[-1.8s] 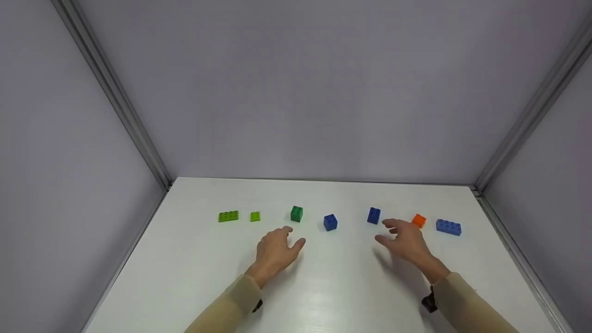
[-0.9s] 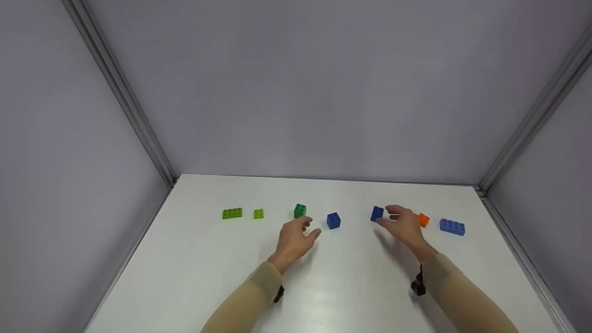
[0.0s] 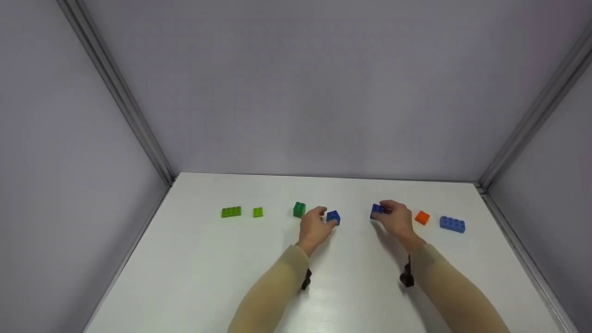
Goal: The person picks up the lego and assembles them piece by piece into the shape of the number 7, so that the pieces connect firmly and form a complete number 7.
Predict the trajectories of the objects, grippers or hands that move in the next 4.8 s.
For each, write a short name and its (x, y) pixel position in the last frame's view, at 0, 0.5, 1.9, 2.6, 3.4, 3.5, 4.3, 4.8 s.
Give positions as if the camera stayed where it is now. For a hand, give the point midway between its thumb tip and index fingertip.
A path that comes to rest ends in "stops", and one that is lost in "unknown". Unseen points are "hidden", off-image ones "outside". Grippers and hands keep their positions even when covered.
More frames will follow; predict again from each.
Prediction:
blue square lego brick: (333, 218) (333, 218) (332, 222) (333, 232) (335, 242) (335, 244) (337, 254) (335, 255)
blue square lego brick: (376, 212) (376, 210) (372, 215) (366, 223) (355, 227) (353, 228) (345, 241) (340, 244)
left hand: (332, 213) (335, 214) (334, 218) (335, 228) (337, 237) (337, 240) (338, 252) (341, 251)
right hand: (377, 207) (377, 206) (374, 210) (368, 218) (357, 223) (355, 223) (347, 237) (342, 240)

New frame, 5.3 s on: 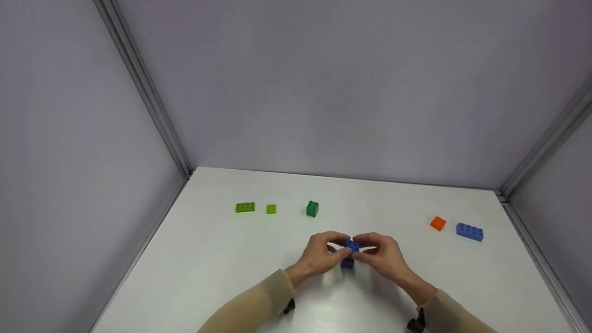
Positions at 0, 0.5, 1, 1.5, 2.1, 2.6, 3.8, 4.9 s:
left hand: (352, 242) (349, 245) (348, 247) (348, 247) (342, 239) (323, 215) (313, 202) (313, 205)

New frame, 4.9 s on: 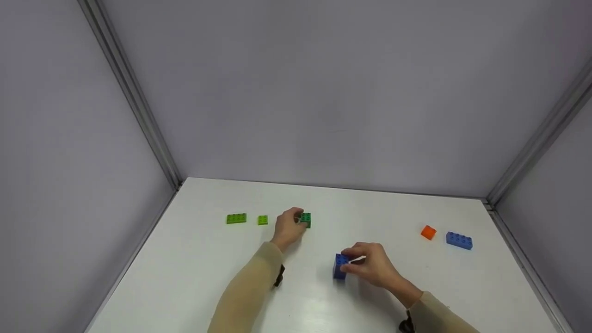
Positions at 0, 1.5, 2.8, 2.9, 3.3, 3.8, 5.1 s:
dark green square lego brick: (305, 220) (313, 221) (326, 234) (328, 236) (332, 240) (337, 243) (344, 252)
left hand: (305, 215) (314, 217) (328, 231) (329, 232) (333, 235) (337, 239) (345, 247)

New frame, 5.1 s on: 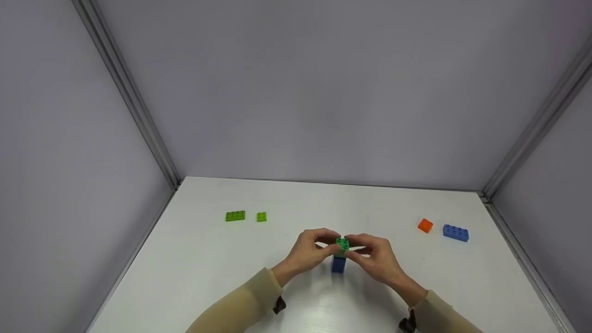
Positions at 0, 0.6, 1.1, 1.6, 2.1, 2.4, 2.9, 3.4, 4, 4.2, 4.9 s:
left hand: (343, 240) (341, 242) (341, 242) (340, 241) (334, 243) (325, 240) (309, 231) (288, 227) (270, 222) (264, 221) (247, 216)

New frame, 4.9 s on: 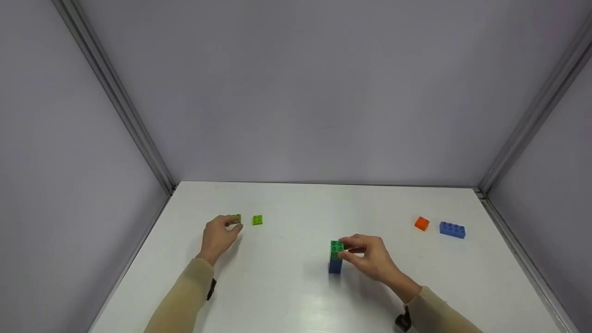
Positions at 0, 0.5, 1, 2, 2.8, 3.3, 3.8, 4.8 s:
long lime green lego plate: (233, 218) (233, 218) (231, 219) (230, 220) (234, 224) (239, 225) (245, 225) (262, 229)
left hand: (242, 220) (233, 219) (231, 216) (229, 219) (234, 223) (240, 224) (247, 224) (264, 229)

